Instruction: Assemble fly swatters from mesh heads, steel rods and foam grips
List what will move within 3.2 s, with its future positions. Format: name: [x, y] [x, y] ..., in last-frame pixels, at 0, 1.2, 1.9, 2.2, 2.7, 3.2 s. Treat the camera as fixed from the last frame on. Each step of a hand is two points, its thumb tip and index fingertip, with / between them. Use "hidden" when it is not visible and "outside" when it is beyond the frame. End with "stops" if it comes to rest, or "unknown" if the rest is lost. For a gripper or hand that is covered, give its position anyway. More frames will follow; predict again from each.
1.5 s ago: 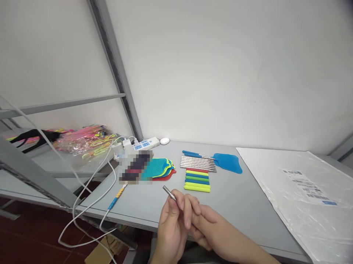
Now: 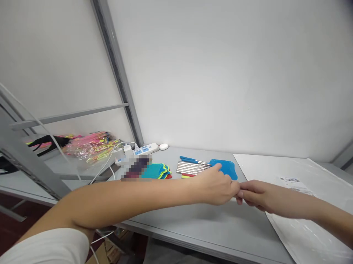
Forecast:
blue foam grip: hidden [215, 199] [220, 208] [215, 198] [212, 202] [226, 186]
left hand: [229, 189]/[228, 190] [213, 203]/[199, 212] [213, 209]/[197, 219] [211, 203]/[201, 214] [199, 205]/[199, 208] [183, 174]/[174, 183]
right hand: [239, 191]/[242, 204] [215, 200]/[225, 201] [220, 203]/[231, 201] [218, 196]/[224, 201] [210, 207]/[220, 213] [229, 188]/[228, 186]

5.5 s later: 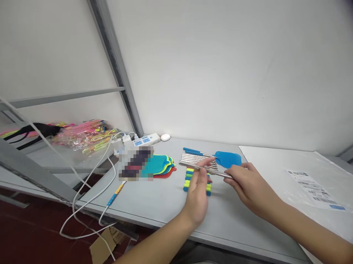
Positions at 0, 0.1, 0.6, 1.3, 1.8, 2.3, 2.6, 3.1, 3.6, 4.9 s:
steel rod: [214, 172] [207, 172] [203, 163] [199, 151] stops
blue mesh swatter head: [228, 158] [228, 158] [228, 158] [228, 158] [228, 158] [228, 158] [230, 161] [230, 158] [233, 147] [272, 132]
steel rod: [206, 153] [206, 153] [206, 153] hidden hidden hidden [206, 152] [206, 149] [211, 147] [239, 136]
blue foam grip: [192, 150] [192, 150] [192, 150] [192, 150] [192, 150] [192, 150] [191, 149] [192, 145] [197, 145] [219, 136]
left hand: [200, 167]/[209, 161] [192, 164]/[200, 163] [190, 155]/[189, 161] [201, 190]/[202, 174] [207, 193]/[203, 172] [206, 195]/[204, 171] [211, 200]/[204, 172] [212, 202]/[206, 173] [216, 201]/[210, 171] [216, 187]/[211, 164]
right hand: [228, 177]/[227, 181] [228, 179]/[226, 181] [221, 169]/[221, 171] [204, 151]/[205, 154] [200, 160]/[197, 154] [200, 150]/[198, 148] [198, 149]/[199, 151] [200, 146]/[201, 148] [203, 147]/[204, 149] [230, 136]/[227, 135]

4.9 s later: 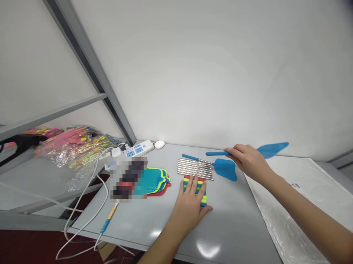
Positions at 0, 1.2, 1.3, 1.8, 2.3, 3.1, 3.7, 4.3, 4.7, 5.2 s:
blue mesh swatter head: [271, 150] outside outside outside outside [253, 263] outside [148, 198] [153, 184] [148, 185]
steel rod: [237, 153] outside outside outside outside outside outside [122, 244] [131, 222] [133, 225]
blue foam grip: [217, 153] outside outside outside outside outside outside outside [148, 247] [153, 244]
left hand: [211, 207]/[207, 182] outside outside outside outside outside outside [122, 218]/[136, 221] [134, 204]/[139, 209] [132, 205]/[139, 210]
right hand: [228, 156]/[225, 152] outside outside outside outside outside outside/[190, 263] [156, 190]/[142, 189] [160, 177]/[152, 174] [158, 193]/[150, 187]

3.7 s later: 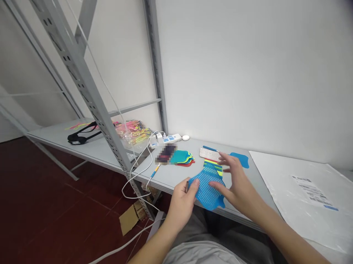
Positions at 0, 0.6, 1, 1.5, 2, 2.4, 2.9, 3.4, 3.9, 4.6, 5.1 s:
blue mesh swatter head: [209, 188] [178, 164] [181, 159] [179, 156] stops
steel rod: [184, 190] [167, 177] [170, 171] [172, 171] [195, 172] [218, 185] [235, 199] [239, 191] [235, 183] [229, 174] [224, 160]
blue foam grip: [178, 200] [175, 195] [179, 182] [183, 180] [209, 178] [235, 200] [260, 212] [261, 207] [253, 193] [244, 179] [247, 169]
left hand: [199, 180]/[198, 190] [168, 163]/[174, 170] [172, 161]/[175, 165] [171, 161]/[175, 165] [190, 162]/[197, 169] [215, 173]/[225, 181] [218, 186]/[222, 191] [239, 200]/[247, 197] [266, 193]/[262, 193] [225, 175]/[216, 179] [219, 160]/[217, 170]
right hand: [211, 185]/[214, 159] [187, 155]/[178, 153] [188, 151]/[182, 150] [188, 157]/[182, 154] [206, 179]/[202, 178] [231, 198]/[224, 199] [254, 210]/[247, 209] [254, 204]/[250, 206] [274, 201]/[273, 208] [252, 177]/[257, 182] [248, 172]/[243, 170]

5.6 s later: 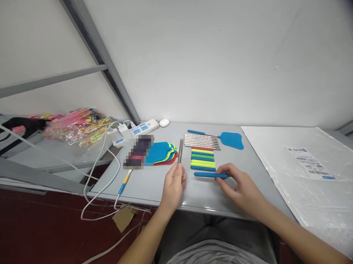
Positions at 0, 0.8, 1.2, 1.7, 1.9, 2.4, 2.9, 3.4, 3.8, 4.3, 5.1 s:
steel rod: [180, 158] [205, 182] [205, 179] [205, 179] [204, 177] [190, 157] [196, 160] [198, 163] [199, 163] [212, 164] [211, 133]
blue foam grip: [210, 175] [202, 172] [202, 172] [202, 172] [202, 172] [204, 175] [205, 172] [205, 172] [202, 172] stops
left hand: [182, 163]/[182, 176] [201, 187]/[199, 192] [201, 185]/[202, 186] [201, 187]/[202, 187] [202, 185]/[202, 187] [196, 166]/[190, 175] [195, 175]/[191, 178] [196, 175]/[194, 178] [197, 175]/[194, 179] [209, 174]/[210, 181] [199, 123]/[200, 129]
right hand: [218, 179]/[216, 176] [211, 183]/[208, 181] [210, 183]/[207, 181] [210, 184]/[206, 181] [210, 184]/[204, 179] [213, 182]/[208, 181] [223, 183]/[218, 175] [211, 189]/[215, 170] [212, 188]/[215, 171] [218, 189]/[214, 173] [229, 135]/[224, 140]

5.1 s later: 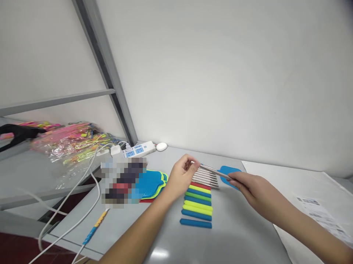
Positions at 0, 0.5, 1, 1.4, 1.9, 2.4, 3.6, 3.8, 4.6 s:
steel rod: [212, 171] [203, 162] [199, 165] stops
assembled blue fly swatter: [217, 171] [217, 171] [217, 170] [217, 169] [217, 169] [228, 166] [237, 164] [245, 165] outside
left hand: [199, 162]/[199, 166] [202, 171]/[202, 162] [209, 185]/[204, 170] [208, 184]/[202, 168] [212, 191]/[208, 175] [217, 221]/[215, 190] [197, 227]/[197, 207] [199, 230]/[198, 207] [186, 226]/[206, 214]
right hand: [233, 180]/[226, 183] [214, 163]/[212, 167] [207, 166]/[206, 168] [206, 171]/[203, 166] [224, 168]/[222, 164] [234, 168]/[237, 166] [238, 165]/[244, 172] [245, 165]/[249, 172] outside

